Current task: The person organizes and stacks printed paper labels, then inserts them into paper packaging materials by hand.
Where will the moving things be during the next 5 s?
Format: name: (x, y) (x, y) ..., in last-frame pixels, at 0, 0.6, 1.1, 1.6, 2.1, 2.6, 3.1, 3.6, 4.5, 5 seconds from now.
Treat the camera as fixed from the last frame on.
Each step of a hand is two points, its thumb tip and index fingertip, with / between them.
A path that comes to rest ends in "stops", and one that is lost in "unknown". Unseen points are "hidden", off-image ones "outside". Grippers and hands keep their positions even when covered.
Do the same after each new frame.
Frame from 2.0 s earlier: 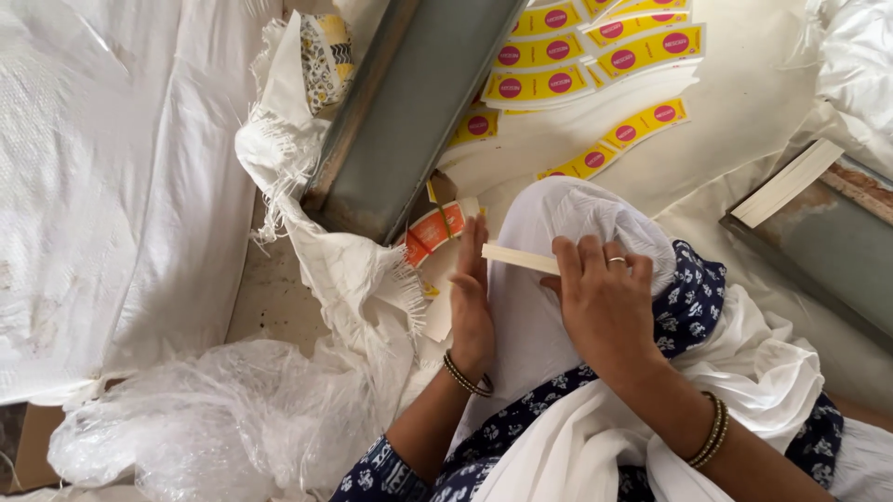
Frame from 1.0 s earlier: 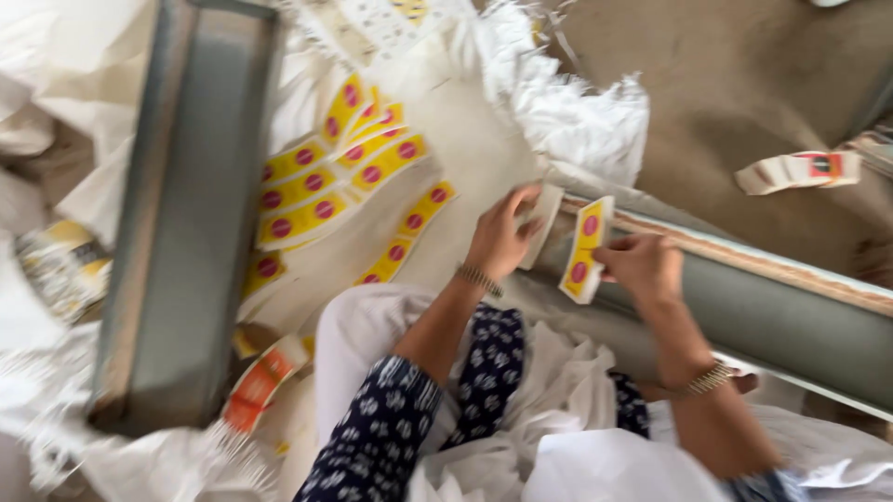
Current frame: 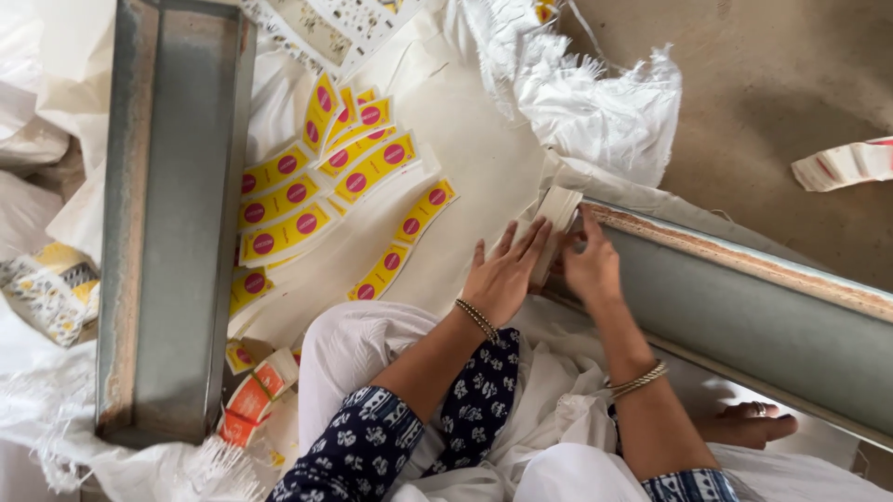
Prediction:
stack of yellow paper labels: hidden (289, 114) (316, 123) (303, 117) (313, 109) (388, 124) (391, 364) (322, 445) (338, 428) (549, 333)
left hand: (522, 272)/(548, 223) (435, 189)/(376, 141) (365, 143)/(331, 110) (338, 142)/(304, 100) (302, 160)/(278, 136) (298, 174)/(277, 147) (372, 355)/(379, 341) (299, 435)/(294, 406) (339, 411)/(331, 390) (475, 286)/(460, 244)
right hand: (562, 233)/(584, 204) (561, 218)/(592, 185) (404, 141)/(416, 125) (330, 101)/(347, 87) (316, 116)/(325, 109) (398, 135)/(404, 119) (396, 369)/(420, 306) (358, 427)/(340, 395) (359, 419)/(353, 400) (562, 317)/(568, 306)

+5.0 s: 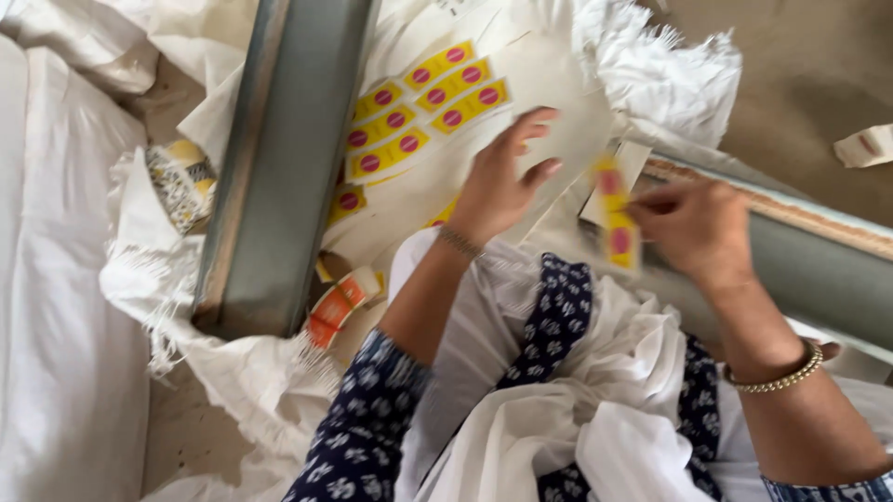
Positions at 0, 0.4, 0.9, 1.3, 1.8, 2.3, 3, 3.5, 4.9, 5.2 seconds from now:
stack of yellow paper labels: (617, 213) (639, 193) (640, 169) hidden hidden hidden hidden hidden hidden hidden
stack of yellow paper labels: hidden (452, 91) (452, 91) (452, 91) (459, 91) (466, 84) (476, 94) (483, 87) (740, 268) (690, 267)
left hand: (558, 162)/(551, 121) (603, 198)/(615, 175) (612, 218)/(641, 160) (507, 94)/(471, 49) (516, 73)/(483, 52) (472, 43)/(468, 62) (431, 78)/(451, 44) (443, 79)/(454, 57) (723, 285)/(717, 248) (696, 263)/(676, 234)
right hand: (623, 211)/(628, 205) (644, 183)/(650, 191) (644, 174)/(651, 168) (650, 152)/(663, 147) (628, 157)/(635, 143) (562, 143)/(565, 104) (464, 78)/(477, 69) (473, 79)/(479, 64) (739, 262)/(753, 260) (757, 270)/(742, 247)

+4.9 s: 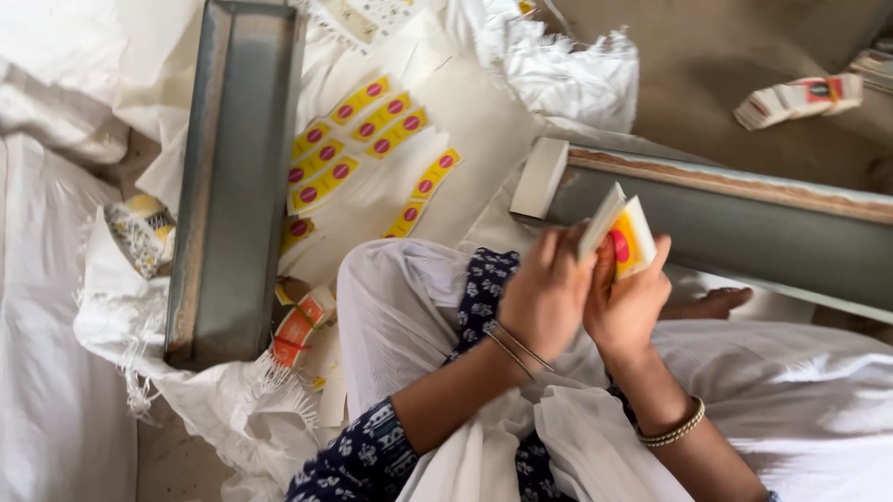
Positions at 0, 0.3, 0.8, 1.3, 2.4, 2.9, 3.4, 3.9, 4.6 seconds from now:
stack of yellow paper labels: (617, 240) (586, 248) (537, 272) (396, 310) (403, 312) (386, 307) (396, 299) (568, 192) (573, 169)
left hand: (582, 256)/(572, 225) (560, 241)/(546, 219) (528, 306)/(509, 247) (320, 327)/(323, 310) (370, 321)/(369, 296) (308, 325)/(305, 299) (373, 309)/(365, 286) (507, 155)/(494, 119) (555, 208)/(562, 154)
right hand: (605, 234)/(620, 230) (629, 239)/(619, 221) (559, 271)/(561, 240) (414, 321)/(397, 282) (392, 302)/(389, 260) (384, 317)/(389, 298) (382, 315)/(385, 284) (566, 193)/(581, 194) (579, 156)/(584, 162)

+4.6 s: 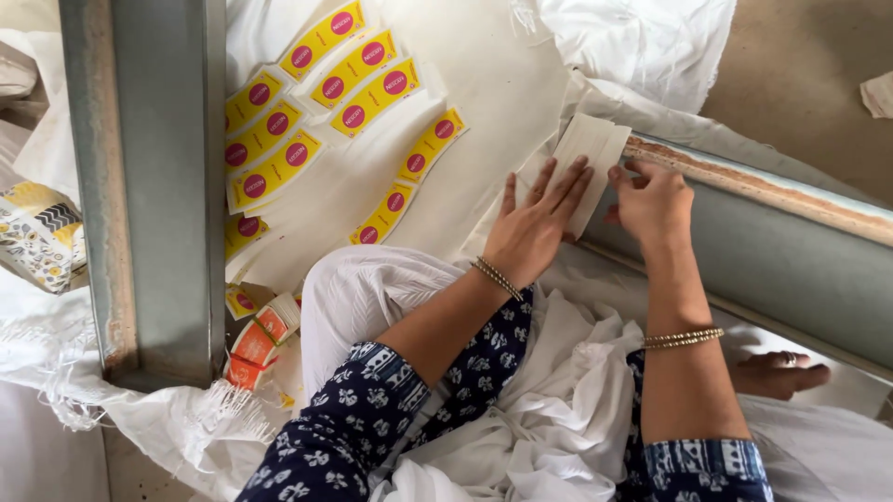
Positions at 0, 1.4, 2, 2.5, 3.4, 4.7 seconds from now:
stack of yellow paper labels: (322, 40) (307, 53) (306, 52) (301, 61) (283, 50) (276, 56)
left hand: (566, 235)/(586, 171) (345, 67)/(329, 35) (351, 52)/(329, 33) (342, 55)/(325, 38) (331, 54)/(332, 16) (296, 45)/(311, 34)
right hand: (609, 168)/(615, 171) (350, 119)/(348, 70) (351, 117)/(350, 70) (356, 115)/(346, 74) (316, 67)/(336, 21) (283, 95)/(288, 70)

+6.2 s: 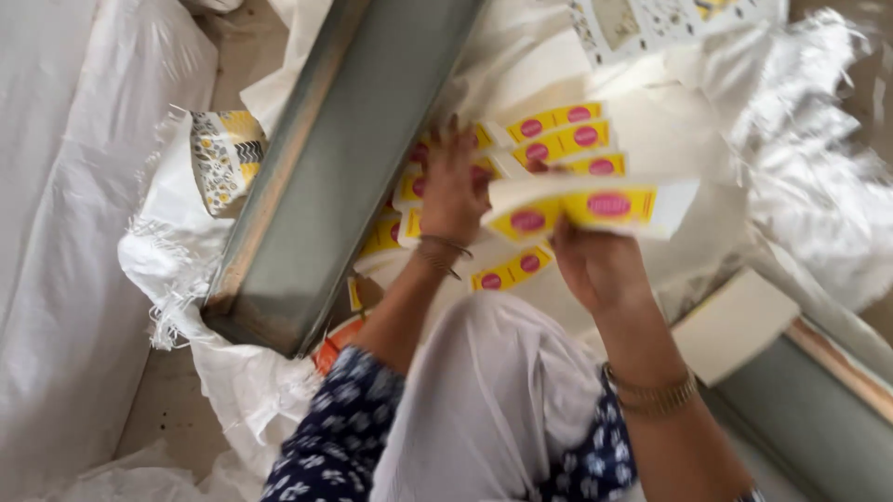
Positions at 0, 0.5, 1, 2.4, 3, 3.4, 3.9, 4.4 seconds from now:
stack of yellow paper labels: (579, 209) (501, 339) (505, 338) (515, 344) (514, 344) (606, 329) (804, 325) (807, 307)
left hand: (480, 183)/(464, 131) (462, 348)/(479, 318) (423, 320)/(441, 308) (489, 345)/(513, 309) (487, 352)/(466, 274) (573, 308)/(592, 264) (797, 294)/(810, 258) (753, 323)/(814, 288)
right hand: (555, 234)/(561, 167) (557, 470)/(586, 332) (512, 367)/(528, 323) (510, 360)/(527, 300) (499, 357)/(529, 329) (608, 367)/(621, 333) (798, 312)/(841, 336) (825, 298)/(819, 300)

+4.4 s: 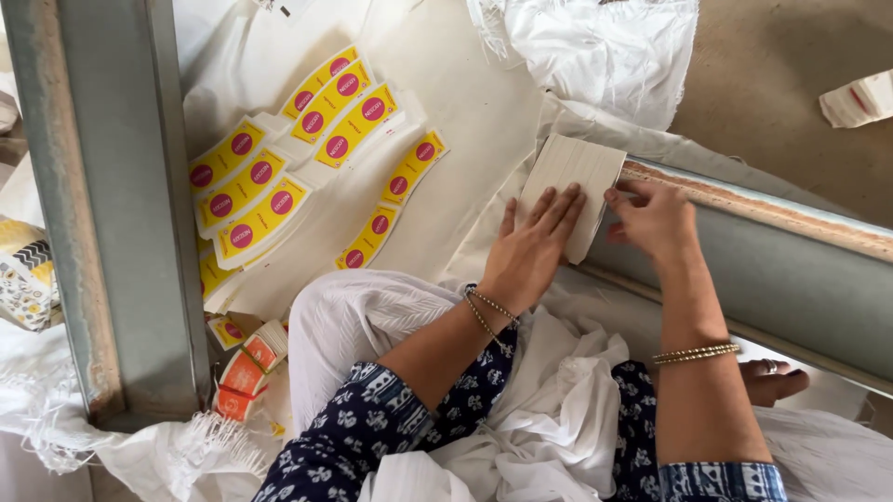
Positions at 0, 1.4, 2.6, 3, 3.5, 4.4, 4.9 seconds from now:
stack of yellow paper labels: (343, 114) (325, 98) (341, 119) (434, 120) (608, 375) (768, 443) outside
left hand: (557, 245)/(581, 192) (361, 120)/(309, 37) (263, 202)/(215, 174) (284, 204)/(242, 175) (593, 363)/(592, 326) (798, 484)/(775, 438) outside
right hand: (610, 189)/(614, 188) (362, 110)/(371, 104) (334, 122)/(348, 99) (442, 104)/(449, 69) (638, 363)/(645, 327) (853, 442)/(790, 358) outside

